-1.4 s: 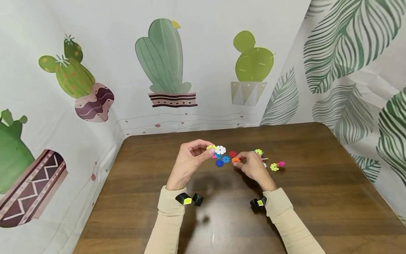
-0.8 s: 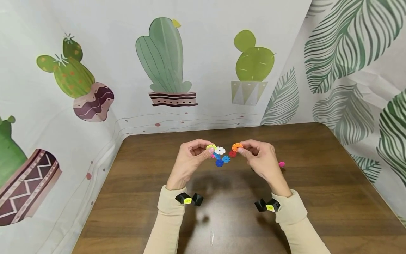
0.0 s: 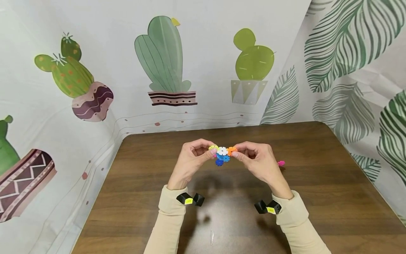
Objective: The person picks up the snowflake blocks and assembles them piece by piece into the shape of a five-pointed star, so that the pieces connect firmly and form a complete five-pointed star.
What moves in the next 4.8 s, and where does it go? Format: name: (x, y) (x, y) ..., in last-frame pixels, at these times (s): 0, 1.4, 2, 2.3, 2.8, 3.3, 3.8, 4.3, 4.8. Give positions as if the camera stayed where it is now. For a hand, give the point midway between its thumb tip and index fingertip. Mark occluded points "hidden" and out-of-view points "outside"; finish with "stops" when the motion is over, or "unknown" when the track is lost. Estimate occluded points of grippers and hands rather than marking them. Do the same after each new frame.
lime, white and pink snowflake block cluster: (218, 150) (220, 153) (216, 160) (212, 157) stops
dark blue and white snowflake block cluster: (260, 165) (260, 165) (260, 165) (260, 165) (260, 165) (254, 166) (244, 152) (239, 148) (235, 148)
left hand: (218, 150) (221, 154) (231, 158) (227, 156) (226, 155) (226, 155) (224, 154) (225, 154) (227, 157)
right hand: (234, 154) (233, 157) (234, 159) (252, 145) (263, 162) (260, 174) (248, 154) (243, 149) (239, 151)

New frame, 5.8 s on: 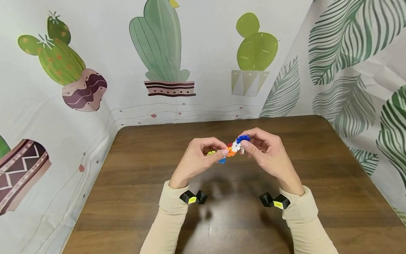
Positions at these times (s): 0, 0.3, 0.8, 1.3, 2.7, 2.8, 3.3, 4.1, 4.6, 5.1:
lime, white and pink snowflake block cluster: (213, 153) (213, 153) (211, 152) (212, 151) (211, 149) (211, 149) (214, 149) (228, 161) (236, 164) (237, 160)
dark blue and white snowflake block cluster: (240, 143) (240, 144) (240, 144) (241, 143) (240, 144) (240, 144) (242, 141) (237, 139) (230, 147) (229, 147)
right hand: (241, 143) (243, 143) (244, 146) (245, 145) (245, 148) (245, 148) (244, 142) (243, 145) (237, 150) (236, 149)

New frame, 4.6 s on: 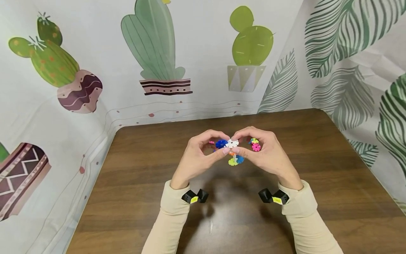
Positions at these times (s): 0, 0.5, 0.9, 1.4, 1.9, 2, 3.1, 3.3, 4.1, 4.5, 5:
lime, white and pink snowflake block cluster: (233, 161) (234, 156) (232, 156) (224, 152) (210, 148) stops
orange snowflake block: (232, 153) (233, 150) (231, 147) (229, 144) (213, 139) stops
dark blue and white snowflake block cluster: (226, 144) (225, 145) (224, 144) (218, 141) (202, 134) stops
left hand: (229, 146) (230, 147) (230, 147) (223, 143) (207, 136) stops
right hand: (234, 147) (233, 145) (234, 146) (235, 143) (238, 135) (237, 135) (230, 139) (230, 141) (231, 143) (231, 145) (232, 138)

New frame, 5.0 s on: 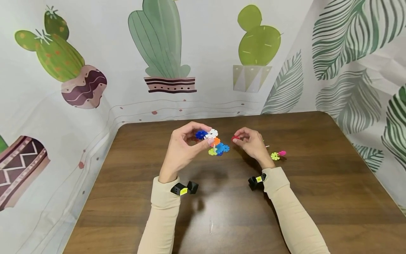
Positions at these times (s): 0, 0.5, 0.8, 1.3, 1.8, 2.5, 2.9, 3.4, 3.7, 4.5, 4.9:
lime, white and pink snowflake block cluster: (213, 150) (213, 151) (212, 150) (213, 150) (214, 151) (216, 152) (216, 155) (218, 158) (222, 158) (225, 157) (227, 155)
orange snowflake block: (217, 141) (216, 142) (216, 141) (217, 141) (218, 142) (220, 144) (221, 146) (222, 148) (224, 147) stops
dark blue and white snowflake block cluster: (207, 134) (207, 134) (206, 134) (207, 134) (209, 135) (212, 136) (213, 137) stops
red snowflake block: (235, 138) (236, 132) (235, 132) (234, 131) (231, 134) (229, 135) (228, 136) stops
left hand: (213, 136) (212, 136) (211, 136) (212, 137) (215, 137) (217, 139) (219, 141) stops
right hand: (236, 139) (237, 132) (236, 130) (236, 128) (234, 132) (232, 133) (231, 135) stops

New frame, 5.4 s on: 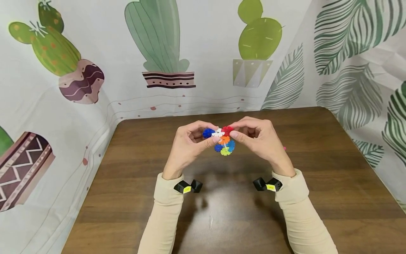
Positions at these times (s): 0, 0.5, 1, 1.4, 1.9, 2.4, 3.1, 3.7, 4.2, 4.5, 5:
lime, white and pink snowflake block cluster: (226, 150) (229, 148) (236, 148) (231, 151) (217, 150) (218, 152) stops
orange snowflake block: (225, 140) (227, 140) (229, 142) (226, 144) (214, 141) (215, 143) stops
dark blue and white snowflake block cluster: (213, 133) (215, 135) (221, 143) (217, 145) (202, 140) stops
red snowflake block: (227, 131) (227, 131) (224, 134) (223, 135) (214, 133) stops
light blue, pink and lime snowflake block cluster: hidden hidden hidden hidden (254, 137) (254, 137) (254, 137) (253, 137) (250, 132) (250, 128) (248, 121)
left hand: (219, 135) (220, 136) (223, 137) (220, 137) (211, 133) stops
right hand: (231, 132) (231, 134) (227, 136) (228, 135) (246, 123) (257, 118) (254, 133) (253, 138) (253, 132) (252, 128) (251, 122)

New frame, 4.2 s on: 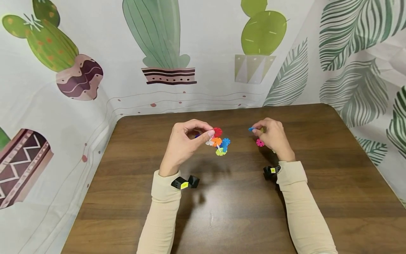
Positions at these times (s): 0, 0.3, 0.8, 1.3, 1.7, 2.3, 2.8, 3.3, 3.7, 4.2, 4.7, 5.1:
lime, white and pink snowflake block cluster: (220, 151) (220, 151) (221, 151) (222, 152) (223, 153) (224, 154) (224, 156) (224, 160) (224, 162) (226, 158) (222, 155) (224, 154)
orange snowflake block: (218, 141) (217, 142) (218, 142) (219, 143) (220, 144) (222, 145) (223, 147) (224, 151) (224, 153) (226, 150) stops
dark blue and white snowflake block cluster: (205, 140) (205, 140) (205, 140) (207, 141) (209, 142) (210, 143) (211, 145) (212, 147) (212, 148) (213, 147) stops
red snowflake block: (218, 132) (218, 132) (218, 132) (220, 133) (221, 135) (223, 136) (224, 139) (226, 142) (226, 144) (228, 142) stops
light blue, pink and lime snowflake block cluster: (252, 130) (252, 126) (251, 120) (248, 119) (243, 124) (235, 131) (234, 132) (234, 133) (233, 133) (235, 132) stops
left hand: (214, 132) (214, 132) (215, 133) (216, 134) (218, 135) (221, 136) (222, 138) (225, 142) (226, 143) (227, 141) stops
right hand: (254, 130) (254, 125) (254, 119) (254, 119) (250, 124) (244, 131) (242, 132) (239, 133) (239, 134) (240, 133) stops

